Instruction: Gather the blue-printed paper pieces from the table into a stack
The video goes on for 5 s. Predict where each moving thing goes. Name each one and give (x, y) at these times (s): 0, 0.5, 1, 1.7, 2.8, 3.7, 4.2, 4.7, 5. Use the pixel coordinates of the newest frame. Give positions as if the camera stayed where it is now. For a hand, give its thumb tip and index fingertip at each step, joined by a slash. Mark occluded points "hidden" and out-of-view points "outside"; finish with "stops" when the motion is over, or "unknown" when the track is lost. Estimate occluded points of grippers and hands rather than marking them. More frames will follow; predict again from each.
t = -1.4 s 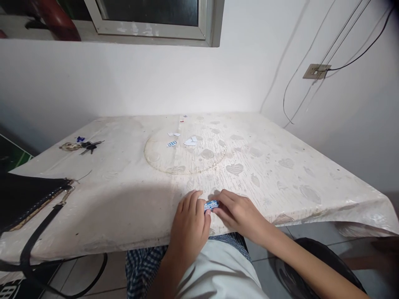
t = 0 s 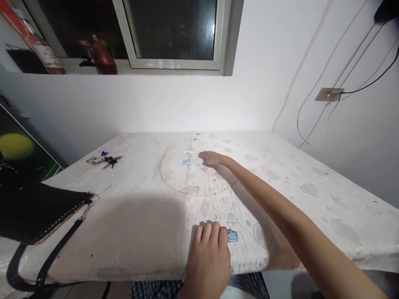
stack of blue-printed paper pieces: (232, 236) (232, 235) (231, 234) (231, 233) (232, 233) (215, 225) (181, 185) (193, 168) (186, 170)
blue-printed paper piece with white back: (201, 163) (198, 158) (199, 166) (247, 212) (235, 231) hidden hidden hidden hidden
narrow white-backed paper strip: hidden hidden hidden (209, 173) (209, 173) (204, 168) (204, 167) stops
left hand: (222, 243)/(226, 236) (217, 237)/(224, 233) (219, 240)/(225, 233) (221, 238)/(228, 233) (225, 237)/(229, 234) (205, 228)/(212, 221) (182, 182)/(182, 185) (190, 169)/(194, 169) (184, 173)/(187, 168)
right hand: (201, 161)/(199, 158) (198, 162)/(198, 160) (200, 172)/(200, 171) (250, 204)/(242, 197) (235, 237)/(229, 223) (213, 178)/(209, 179) (207, 173)/(205, 176) (208, 180)/(201, 171) (206, 180)/(201, 170)

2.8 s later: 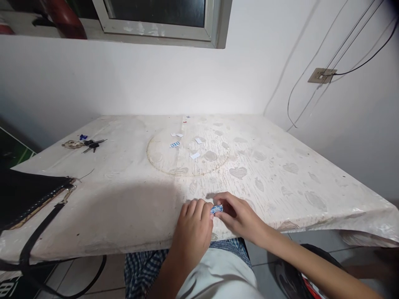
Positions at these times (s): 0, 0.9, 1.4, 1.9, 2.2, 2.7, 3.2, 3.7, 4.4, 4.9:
stack of blue-printed paper pieces: (216, 210) (200, 204) (166, 168) (179, 151) (172, 154) (171, 157) (197, 181) (202, 201) stops
narrow white-backed paper strip: (195, 155) (191, 152) (191, 150) (191, 149) (189, 149) (190, 144) (221, 148) (204, 197) hidden hidden
left hand: (209, 214)/(213, 211) (190, 207)/(197, 201) (166, 165)/(167, 168) (177, 153)/(180, 153) (170, 156)/(173, 152) (167, 160)/(171, 156) (193, 180)/(200, 180) (199, 210)/(203, 204) (195, 206)/(203, 206) (192, 210)/(203, 204)
right hand: (218, 213)/(213, 201) (200, 162)/(196, 163) (194, 157)/(193, 160) (195, 163)/(187, 154) (193, 163)/(188, 154) (203, 163)/(197, 148) (226, 154)/(221, 156) (210, 201)/(208, 207) (206, 197)/(204, 182) (191, 141)/(193, 137)

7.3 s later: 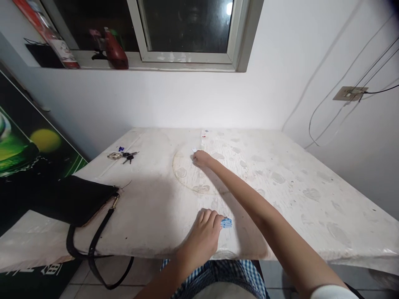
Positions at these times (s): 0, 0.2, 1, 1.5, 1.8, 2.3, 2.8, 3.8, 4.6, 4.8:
white-backed paper piece: hidden hidden (230, 200) (234, 211) (237, 218) (241, 231) (240, 228) hidden hidden hidden
blue-striped paper piece: (195, 158) (196, 159) (233, 198) (228, 223) (227, 223) hidden hidden hidden hidden hidden
small white-backed paper slip: (201, 150) (201, 150) (201, 150) (201, 150) (201, 150) (201, 150) (201, 150) (201, 150) (205, 156) (206, 157)
small white-backed paper slip: (196, 149) (196, 149) (196, 149) (196, 149) (196, 149) (196, 149) (196, 149) (196, 149) (202, 154) (203, 155)
left hand: (219, 227)/(225, 222) (219, 227)/(225, 223) (223, 225)/(228, 219) (220, 226)/(228, 222) (223, 231)/(229, 222) (223, 227)/(227, 220) (224, 228)/(228, 219) (223, 229)/(226, 224) (226, 235)/(232, 214) (226, 236)/(232, 213)
right hand: (192, 161)/(192, 158) (193, 164)/(193, 161) (229, 198)/(230, 199) (236, 233)/(233, 236) (232, 230)/(231, 233) (247, 227)/(237, 232) (240, 227)/(233, 212) (227, 185)/(222, 175) (194, 155)/(195, 151) (192, 155)/(192, 150)

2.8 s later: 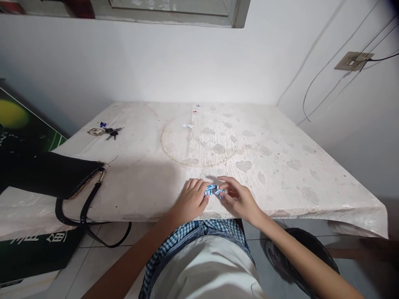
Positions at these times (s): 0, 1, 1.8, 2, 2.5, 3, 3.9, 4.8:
small white-backed paper slip: (190, 126) (190, 126) (193, 131) (193, 132) (195, 135) (221, 186) hidden hidden
small white-backed paper slip: (185, 125) (185, 125) (189, 129) (190, 130) (193, 133) (219, 186) hidden hidden
right hand: (222, 193)/(216, 181) (213, 157)/(208, 149) (182, 131)/(182, 127) (180, 131)/(180, 127) (198, 135)/(194, 127) (228, 187)/(216, 171) (218, 198)/(197, 189) (216, 199)/(211, 177)

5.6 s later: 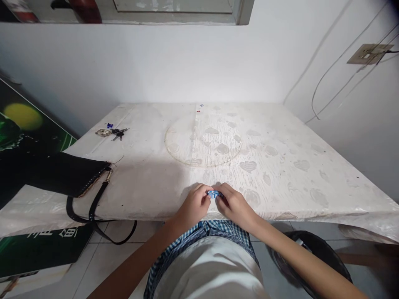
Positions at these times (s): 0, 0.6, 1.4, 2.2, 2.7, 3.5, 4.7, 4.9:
stack of blue-printed paper pieces: (214, 194) (214, 195) (214, 195) (216, 194) (215, 197) (214, 203) (202, 202) (203, 202)
left hand: (208, 196)/(216, 192) (209, 191)/(213, 192) (209, 197)/(213, 193) (214, 196)/(216, 199) (221, 201)/(227, 191) (222, 205)/(221, 204) unknown
right hand: (220, 198)/(209, 189) (220, 198)/(208, 190) (220, 198)/(209, 190) (221, 198)/(213, 192) (220, 208)/(217, 201) (219, 207)/(221, 211) (227, 203)/(222, 189) (227, 202)/(222, 192)

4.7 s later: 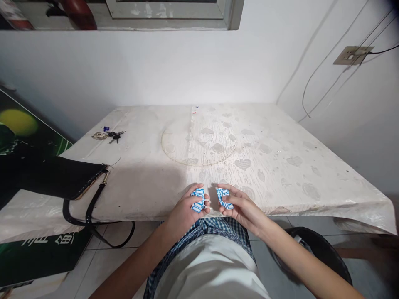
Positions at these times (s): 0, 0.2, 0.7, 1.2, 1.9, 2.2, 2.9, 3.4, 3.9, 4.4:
stack of blue-printed paper pieces: (199, 200) (200, 201) (187, 152) (185, 95) (175, 90) (198, 134) (198, 134) (193, 135) stops
right hand: (222, 199)/(217, 186) (222, 198)/(218, 189) (219, 145)/(217, 138) (204, 95)/(200, 85) (199, 84)/(200, 84) (194, 77)/(196, 78) (191, 65)/(189, 68) (196, 142)/(195, 136) (204, 143)/(195, 131) (200, 140)/(200, 135)

